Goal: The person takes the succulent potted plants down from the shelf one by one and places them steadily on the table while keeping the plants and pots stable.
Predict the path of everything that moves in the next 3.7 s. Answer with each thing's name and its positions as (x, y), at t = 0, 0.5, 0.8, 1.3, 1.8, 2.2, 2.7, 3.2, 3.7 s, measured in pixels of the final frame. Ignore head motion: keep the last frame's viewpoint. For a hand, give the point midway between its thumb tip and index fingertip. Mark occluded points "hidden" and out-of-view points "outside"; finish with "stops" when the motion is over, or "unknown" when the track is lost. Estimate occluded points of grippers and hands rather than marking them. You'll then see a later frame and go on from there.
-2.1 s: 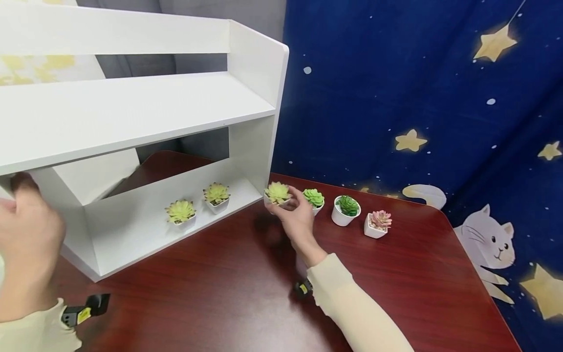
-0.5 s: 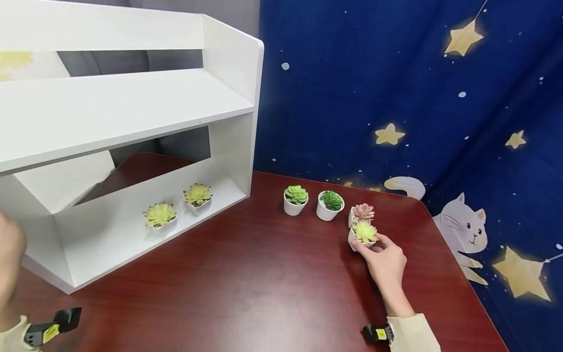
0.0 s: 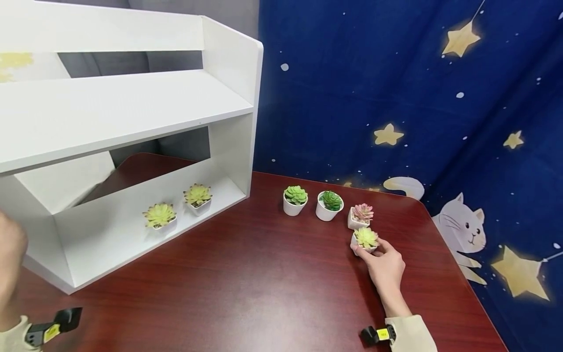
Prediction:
right hand: (358, 244) (360, 240) (359, 231) (307, 213) (258, 205) (226, 204) (200, 204) (193, 202) (192, 202)

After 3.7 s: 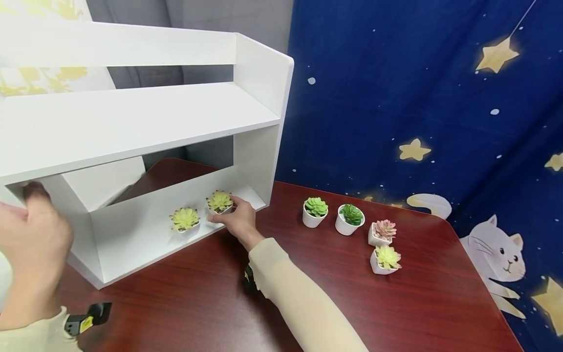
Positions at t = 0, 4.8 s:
right hand: (214, 208) (307, 232)

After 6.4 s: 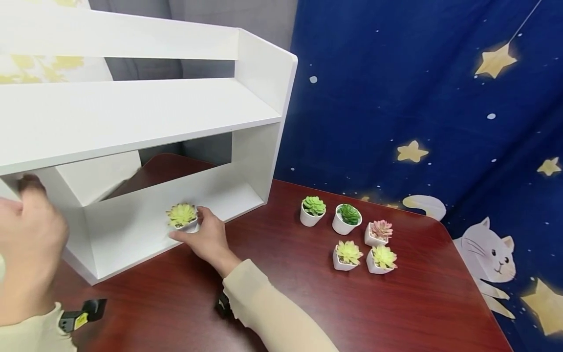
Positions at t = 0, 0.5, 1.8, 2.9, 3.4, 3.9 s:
red-tipped yellow-green succulent in white pot: (183, 218) (182, 217) (243, 219) (298, 237) (307, 244) hidden
left hand: (12, 167) (1, 161) (27, 204) (22, 166) (28, 165) unknown
right hand: (178, 221) (173, 220) (231, 219) (289, 237) (299, 245) unknown

